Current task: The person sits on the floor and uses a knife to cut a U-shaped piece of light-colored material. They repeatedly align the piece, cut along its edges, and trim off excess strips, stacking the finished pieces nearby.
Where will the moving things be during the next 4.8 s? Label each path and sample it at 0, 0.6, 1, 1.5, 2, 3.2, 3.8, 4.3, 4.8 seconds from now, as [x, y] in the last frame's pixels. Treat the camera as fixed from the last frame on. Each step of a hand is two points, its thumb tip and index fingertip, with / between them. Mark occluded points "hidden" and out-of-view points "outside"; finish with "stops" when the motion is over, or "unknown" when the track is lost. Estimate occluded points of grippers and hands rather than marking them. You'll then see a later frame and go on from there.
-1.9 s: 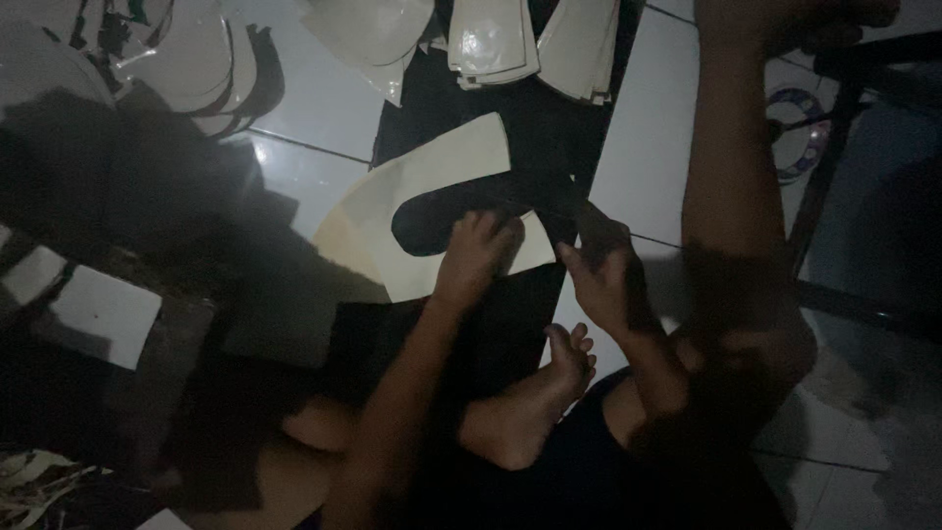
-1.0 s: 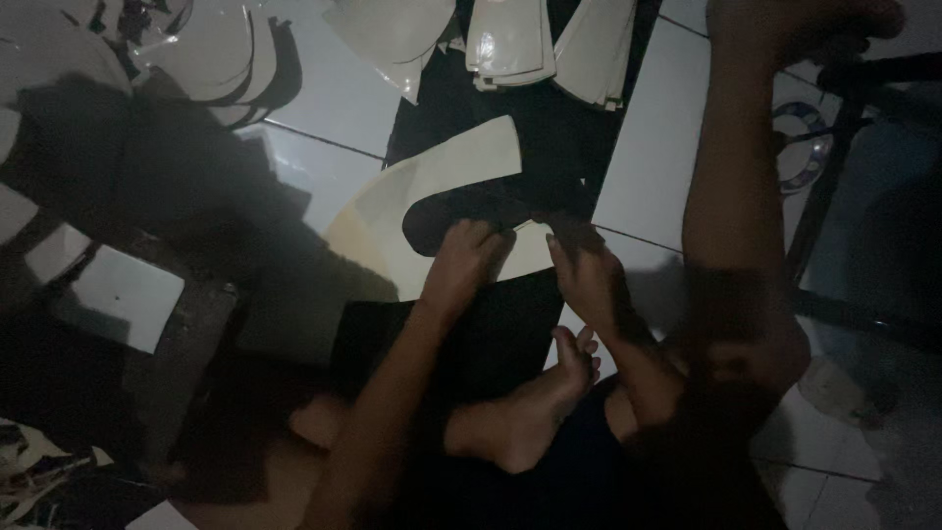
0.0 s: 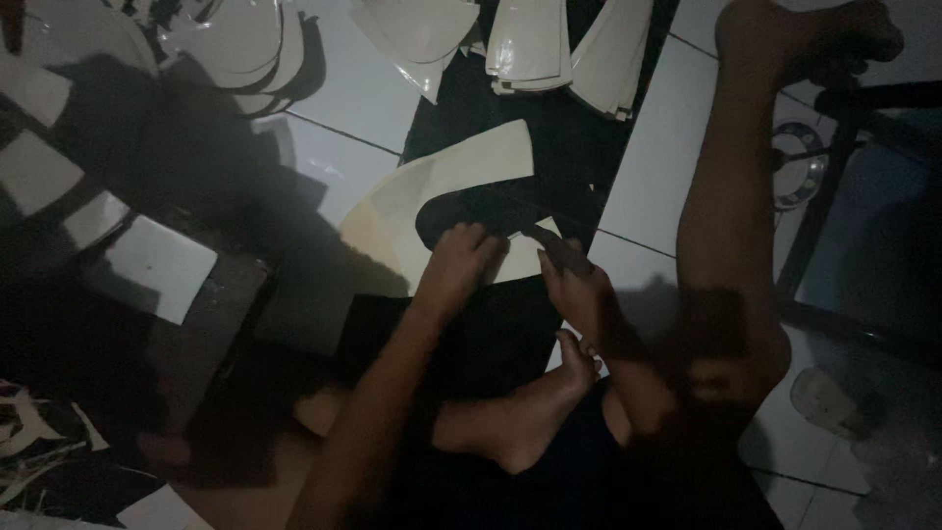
cream U-shaped shoe upper: [397, 225] [399, 226] [398, 227] [398, 226] [400, 226] [410, 246] [433, 248] [429, 258] [418, 261]
small dark hammer: [562, 252] [549, 254] [560, 247] [542, 262] [530, 261] [561, 252] [561, 238] [559, 253] [558, 259]
left hand: [490, 259]/[497, 246] [493, 257]/[495, 245] [478, 258]/[486, 248] [476, 264]/[473, 249] [464, 263]/[474, 252] [487, 257]/[488, 250] [499, 262]/[511, 243] [503, 261]/[506, 248] [491, 267]/[497, 260]
right hand: [544, 259]/[548, 242] [532, 265]/[534, 249] [534, 254]/[535, 238] [526, 268]/[534, 260] [512, 263]/[521, 250] [537, 254]/[538, 243] [543, 257]/[546, 246] [801, 32]/[873, 15] outside

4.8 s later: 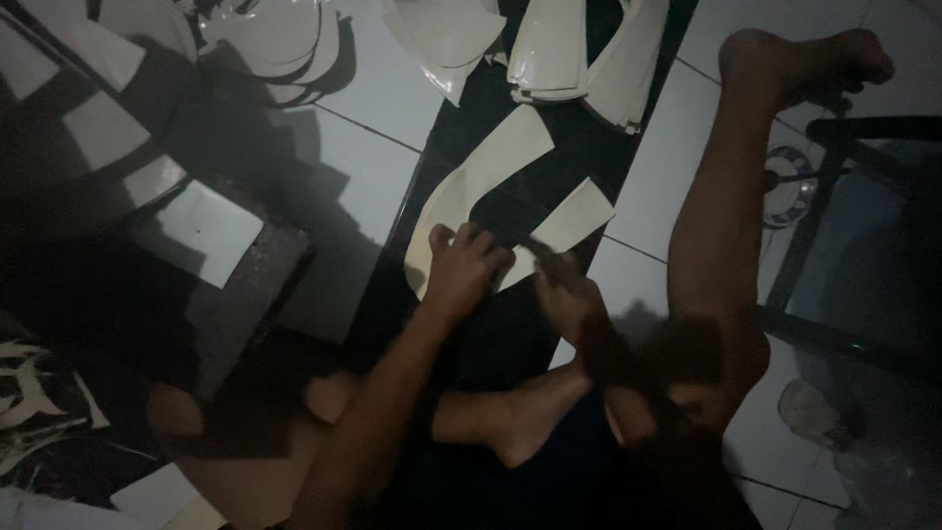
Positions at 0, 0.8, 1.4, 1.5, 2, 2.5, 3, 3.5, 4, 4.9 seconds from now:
cream U-shaped shoe upper: [427, 259] [421, 263] [420, 264] [420, 265] [437, 274] [440, 274] [506, 306] [510, 305] [509, 294] [509, 294]
small dark hammer: [556, 265] [558, 259] [556, 267] [539, 272] [539, 269] [537, 275] [569, 266] [571, 271] [562, 272] [558, 272]
left hand: [498, 268]/[503, 261] [494, 271]/[498, 261] [497, 273]/[496, 264] [494, 274]/[495, 264] [487, 272]/[492, 265] [488, 272]/[487, 262] [528, 262]/[522, 250] [522, 269]/[525, 265] [515, 267]/[517, 257] [511, 270]/[511, 259]
right hand: [768, 32]/[846, 36] [535, 266]/[531, 248] [533, 267]/[540, 253] [527, 276]/[536, 265] [524, 276]/[518, 258] [524, 283]/[528, 275] [553, 271]/[559, 266] [551, 278]/[553, 252] [549, 282]/[556, 277] [539, 283]/[545, 278]

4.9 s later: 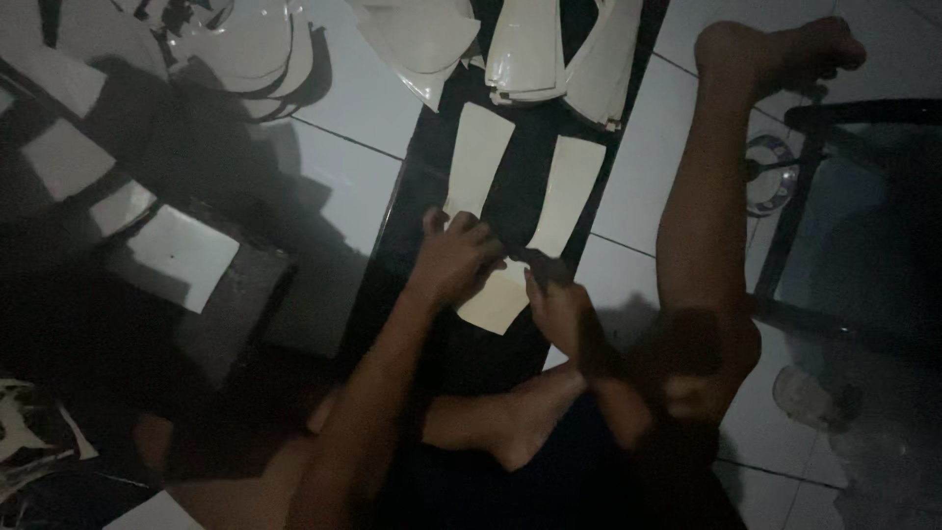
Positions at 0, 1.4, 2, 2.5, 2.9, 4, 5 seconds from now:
cream U-shaped shoe upper: [495, 291] [509, 269] [515, 266] [510, 268] [505, 271] [508, 251] [508, 246]
small dark hammer: [543, 266] [535, 222] [547, 250] [532, 257] [531, 255] [526, 261] [510, 274]
left hand: [495, 267]/[494, 255] [481, 281]/[482, 264] [482, 271]/[491, 249] [482, 270]/[483, 253] [476, 269]/[487, 259] [470, 272]/[479, 265] [458, 272]/[459, 259]
right hand: [524, 278]/[531, 273] [543, 226]/[536, 199] [536, 265]/[530, 232] [520, 271]/[514, 243] [516, 268]/[518, 241] [512, 282]/[520, 269] [494, 285]/[501, 271]

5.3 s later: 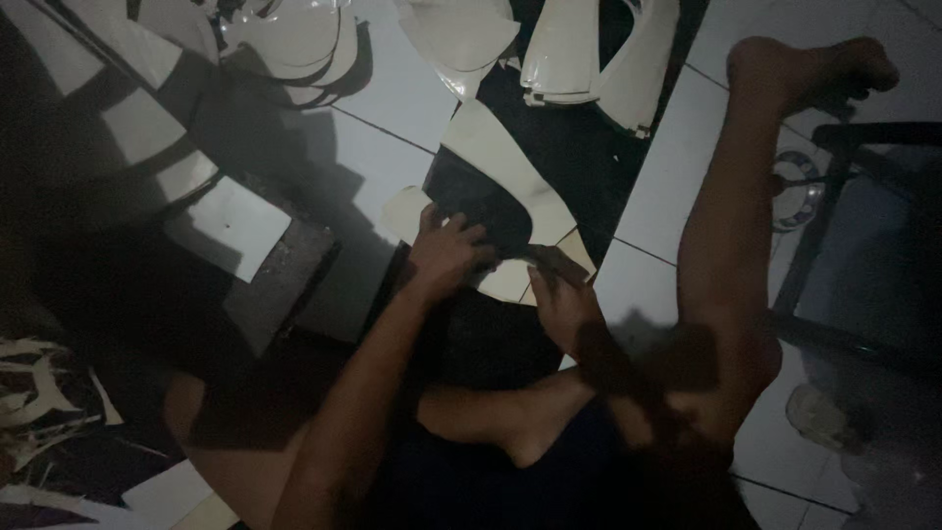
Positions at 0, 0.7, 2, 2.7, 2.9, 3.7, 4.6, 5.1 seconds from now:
cream U-shaped shoe upper: [542, 238] [541, 235] [584, 214] [586, 216] [588, 213] [585, 216] [585, 208] [586, 207]
small dark hammer: [556, 265] [538, 260] [585, 256] [580, 262] [584, 261] [570, 260] [554, 265] [561, 265]
left hand: [477, 262]/[489, 258] [476, 261]/[484, 253] [519, 257]/[531, 247] [524, 256]/[522, 245] [509, 252]/[516, 248] [494, 255]/[507, 249] [493, 255]/[498, 248] [485, 256]/[492, 249]
right hand: [532, 267]/[531, 255] [519, 278]/[521, 280] [567, 264]/[571, 254] [560, 270]/[562, 258] [565, 263]/[559, 247] [551, 265]/[549, 253] [532, 268]/[533, 255] [533, 264]/[537, 261]

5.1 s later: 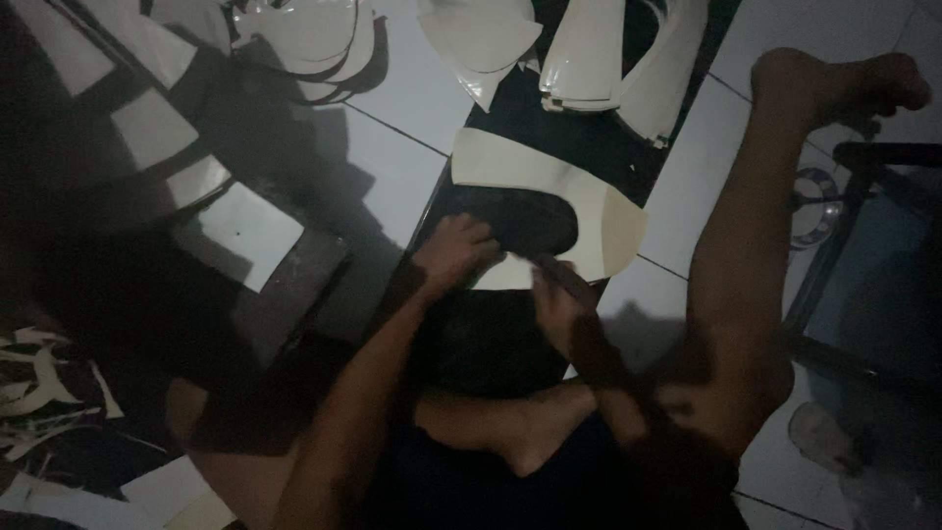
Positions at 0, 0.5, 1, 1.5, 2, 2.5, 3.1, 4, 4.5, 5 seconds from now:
cream U-shaped shoe upper: [592, 221] [586, 222] [580, 217] [577, 216] [577, 216] [574, 214] [571, 211] [582, 225] [586, 242] [565, 255]
small dark hammer: [564, 278] [539, 272] [530, 270] [528, 265] [513, 259] [501, 247] [501, 249] [504, 249] [660, 267] [657, 280]
left hand: [488, 265]/[495, 258] [466, 262]/[476, 252] [461, 263]/[468, 254] [466, 260]/[455, 245] [458, 253]/[452, 236] [454, 252]/[445, 236] [453, 250]/[435, 233] [464, 260]/[439, 210] [537, 312]/[545, 263] [546, 325]/[533, 292]
right hand: [536, 276]/[540, 273] [519, 274]/[514, 260] [507, 268]/[517, 263] [504, 260]/[507, 253] [494, 262]/[499, 257] [482, 262]/[487, 257] [479, 253]/[486, 249] [483, 266]/[476, 243] [653, 278]/[663, 277] [613, 315]/[602, 290]

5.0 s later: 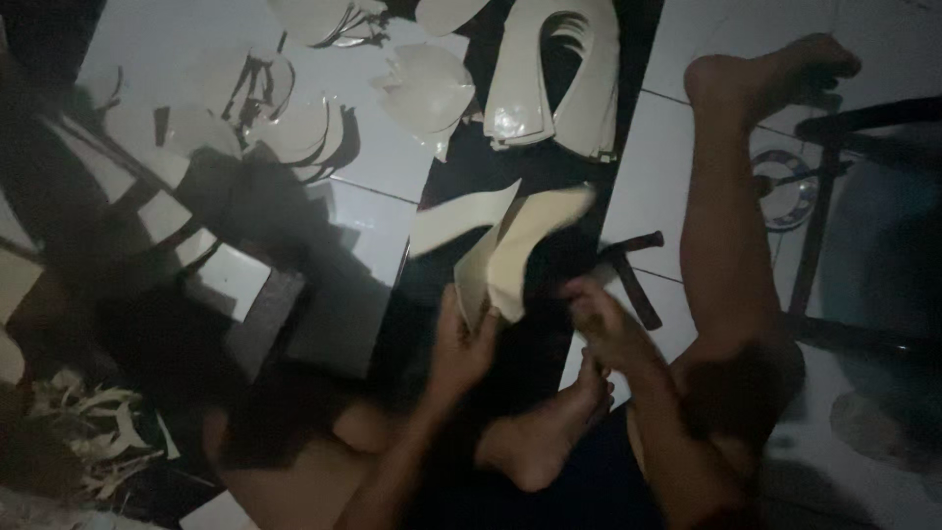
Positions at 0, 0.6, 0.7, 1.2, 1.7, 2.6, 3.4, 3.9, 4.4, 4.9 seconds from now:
cream U-shaped shoe upper: [503, 253] [516, 354] [510, 333] [481, 291] [485, 290] [451, 277] [463, 268] stops
left hand: [498, 316]/[485, 291] [439, 384]/[481, 337] [464, 383]/[492, 354] [442, 293]/[455, 263] [453, 294]/[464, 277] [481, 274]/[485, 256] [476, 267]/[473, 269] [499, 273]/[487, 265] [496, 273]/[487, 267] [495, 272]/[482, 272]
right hand: [569, 301]/[561, 282] [714, 51]/[837, 37] [712, 46]/[827, 42] [632, 52]/[697, 32] [510, 299]/[495, 271] [509, 282]/[507, 281] [510, 290]/[517, 268] [530, 273]/[541, 253] [540, 269]/[549, 254] [546, 282]/[542, 272]

